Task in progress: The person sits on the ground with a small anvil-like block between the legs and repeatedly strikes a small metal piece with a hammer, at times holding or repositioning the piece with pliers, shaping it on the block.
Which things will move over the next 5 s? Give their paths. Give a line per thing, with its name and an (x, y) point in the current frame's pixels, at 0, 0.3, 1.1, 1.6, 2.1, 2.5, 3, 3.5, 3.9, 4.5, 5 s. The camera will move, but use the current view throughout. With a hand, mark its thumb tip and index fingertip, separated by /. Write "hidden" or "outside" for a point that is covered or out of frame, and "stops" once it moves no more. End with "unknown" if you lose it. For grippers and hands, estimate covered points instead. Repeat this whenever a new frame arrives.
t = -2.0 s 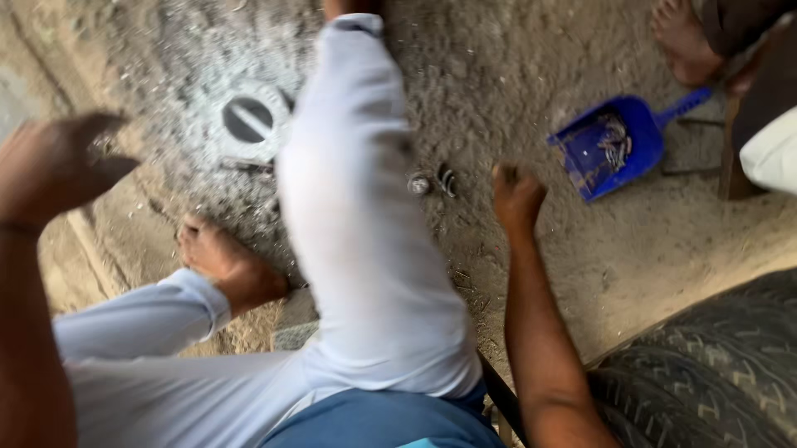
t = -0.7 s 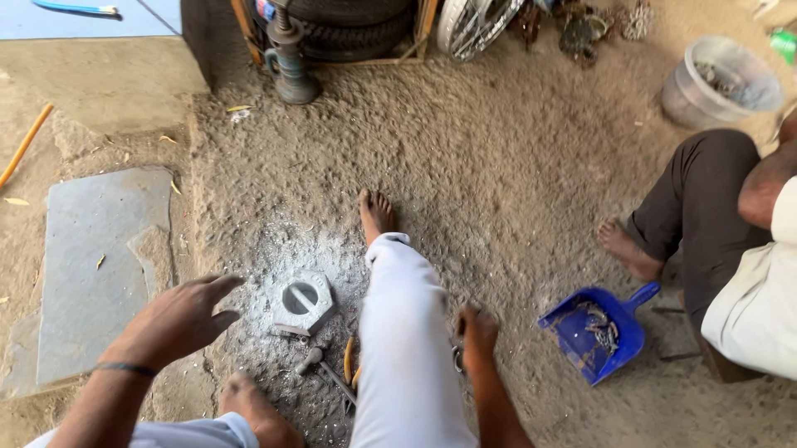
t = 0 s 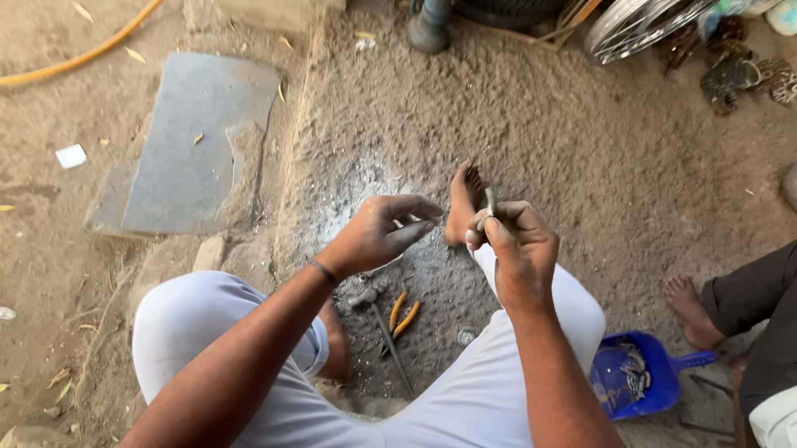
small curved metal piece: (489, 207) (447, 211) (396, 196) (387, 192) (356, 214) (351, 217) (351, 244) stops
ball-peen hammer: (384, 331) (384, 331) (384, 331) (381, 332) (370, 315) (401, 264) (379, 270) (364, 272) (374, 241) (384, 237) (375, 239)
left hand: (426, 227)/(439, 211) (433, 224)/(448, 208) (385, 188)/(387, 181) (377, 192)/(378, 189) (342, 209)/(350, 204) (334, 213)/(341, 213) (341, 240)/(343, 240) stops
right hand: (490, 219)/(482, 216) (453, 222)/(447, 217) (378, 304)/(390, 297) (364, 324)/(383, 309) (355, 309)/(366, 304) (393, 263)/(403, 266) (375, 276)/(377, 299) (356, 269)/(359, 297) (369, 245)/(371, 274) (379, 244)/(378, 270) (371, 246)/(377, 274)

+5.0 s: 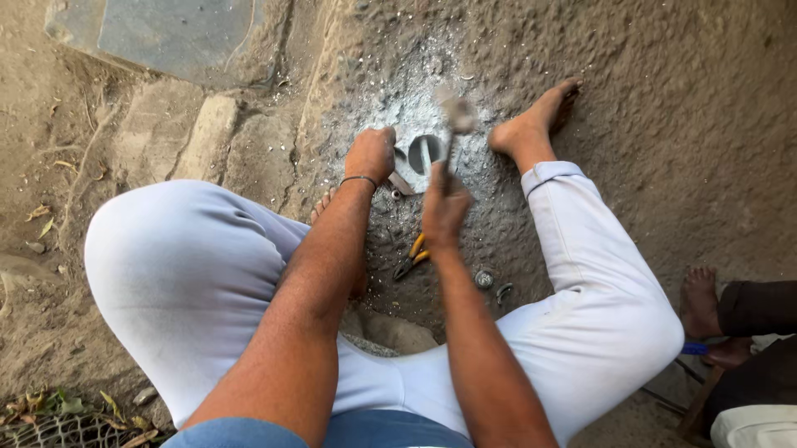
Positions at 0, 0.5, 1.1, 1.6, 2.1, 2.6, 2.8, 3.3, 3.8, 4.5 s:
ball-peen hammer: (447, 157) (457, 156) (467, 150) (449, 155) (451, 159) (416, 195) (416, 193) (432, 181) (417, 189) (418, 188)
right hand: (438, 162)/(432, 195) (444, 161)/(434, 187) (449, 165)/(437, 186) (434, 165)/(427, 190) (436, 165)/(430, 191) (401, 195)/(401, 216) (402, 192)/(401, 213) (417, 179)/(417, 204) (405, 189)/(406, 213) (406, 186)/(405, 212)

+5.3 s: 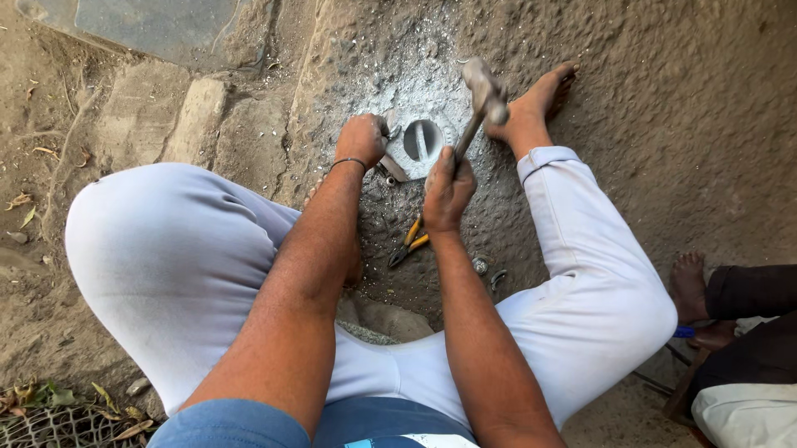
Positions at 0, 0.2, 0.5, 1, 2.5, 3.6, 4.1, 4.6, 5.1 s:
ball-peen hammer: (466, 139) (409, 174) (438, 143) (428, 143) (414, 165) (443, 151) (450, 141) (459, 138) (436, 150)
right hand: (446, 152)/(436, 173) (396, 175)/(396, 197) (424, 154)/(420, 179) (419, 153)/(413, 177) (402, 172)/(403, 193) (428, 159)/(422, 180) (431, 153)/(425, 173) (440, 149)/(432, 171) (423, 155)/(419, 181)

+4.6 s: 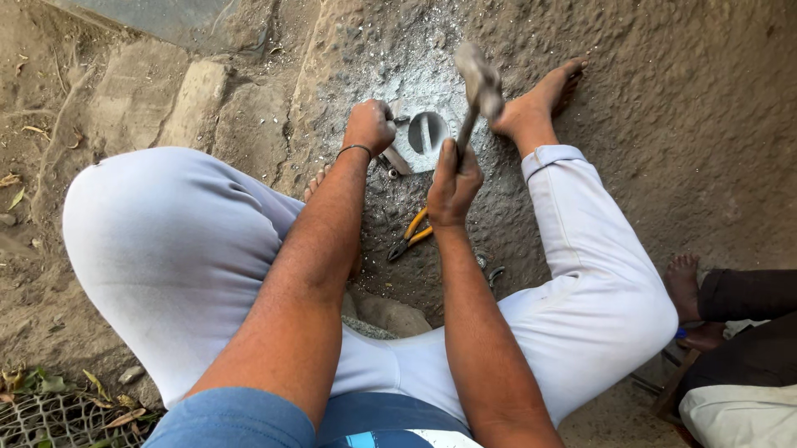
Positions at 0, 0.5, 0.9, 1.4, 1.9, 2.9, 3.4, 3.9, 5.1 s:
small curved metal piece: (398, 119) (397, 116) (396, 117) (400, 115) (402, 115) (388, 116) (389, 120) (414, 98) (420, 138)
ball-peen hammer: (464, 132) (441, 144) (417, 159) (434, 133) (428, 144) (424, 146) (416, 165) (390, 189) (395, 198)
left hand: (389, 119)/(394, 117) (393, 118)/(392, 114) (392, 111)/(393, 109) (389, 107)/(390, 106) (390, 109)/(391, 107) (384, 115)/(388, 115) (383, 117)/(387, 115) (411, 98)/(411, 101) outside
right hand: (444, 142)/(436, 165) (426, 148)/(421, 174) (404, 160)/(406, 183) (421, 144)/(420, 174) (417, 149)/(415, 177) (411, 151)/(409, 175) (398, 166)/(401, 187) (385, 188)/(397, 189) (410, 146)/(414, 145)

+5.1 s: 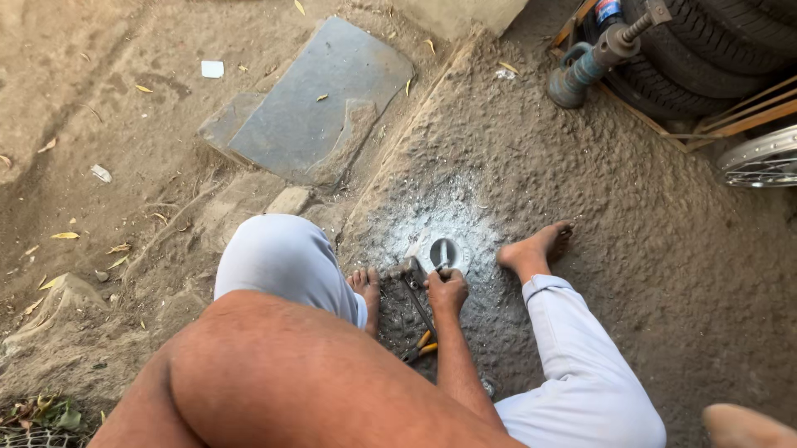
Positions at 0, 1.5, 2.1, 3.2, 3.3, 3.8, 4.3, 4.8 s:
small curved metal piece: (441, 265) (454, 269) (458, 268) (450, 275) (450, 275) (461, 265) (476, 226) (493, 226)
left hand: (708, 411)/(782, 406) (460, 183)/(465, 178) (454, 189)/(457, 188) (456, 210)/(460, 201) (457, 211)/(460, 203) (449, 192)/(454, 191) (469, 211)/(483, 201) (482, 228)/(500, 208)
right hand: (432, 270)/(435, 270) (448, 263)/(453, 260) (451, 264)/(458, 264) (445, 266)/(451, 265) (440, 269)/(446, 268) (450, 254)/(452, 257) (478, 242)/(482, 237) (489, 239)/(490, 232)

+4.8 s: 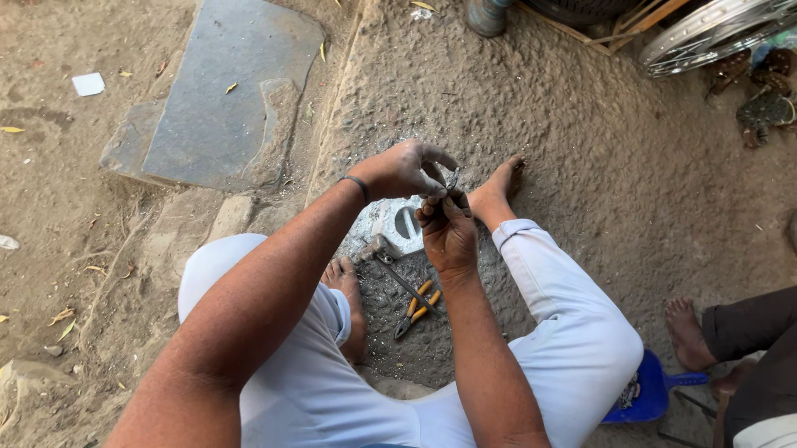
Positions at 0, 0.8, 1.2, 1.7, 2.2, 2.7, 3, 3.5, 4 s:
small curved metal piece: (450, 185) (404, 200) (387, 205) (378, 210) (383, 219) (385, 218) (384, 220) (383, 218) (384, 210)
ball-peen hammer: (401, 279) (395, 276) (389, 283) (424, 249) (420, 235) (427, 232) (434, 226) (439, 216) (416, 235)
left hand: (440, 192)/(452, 166) (386, 179)/(393, 183) (380, 205)/(386, 207) (373, 217)/(382, 215) (377, 221)/(382, 219) (377, 221)/(383, 220) (377, 222)/(383, 220) (377, 220)/(384, 217) (386, 213)/(379, 213)
right hand: (449, 198)/(448, 192) (387, 282)/(401, 273) (375, 288)/(391, 286) (419, 260)/(416, 274) (417, 242)/(413, 264) (423, 234)/(416, 254) (426, 226)/(420, 251) (429, 221)/(421, 243) (406, 235)/(404, 256)

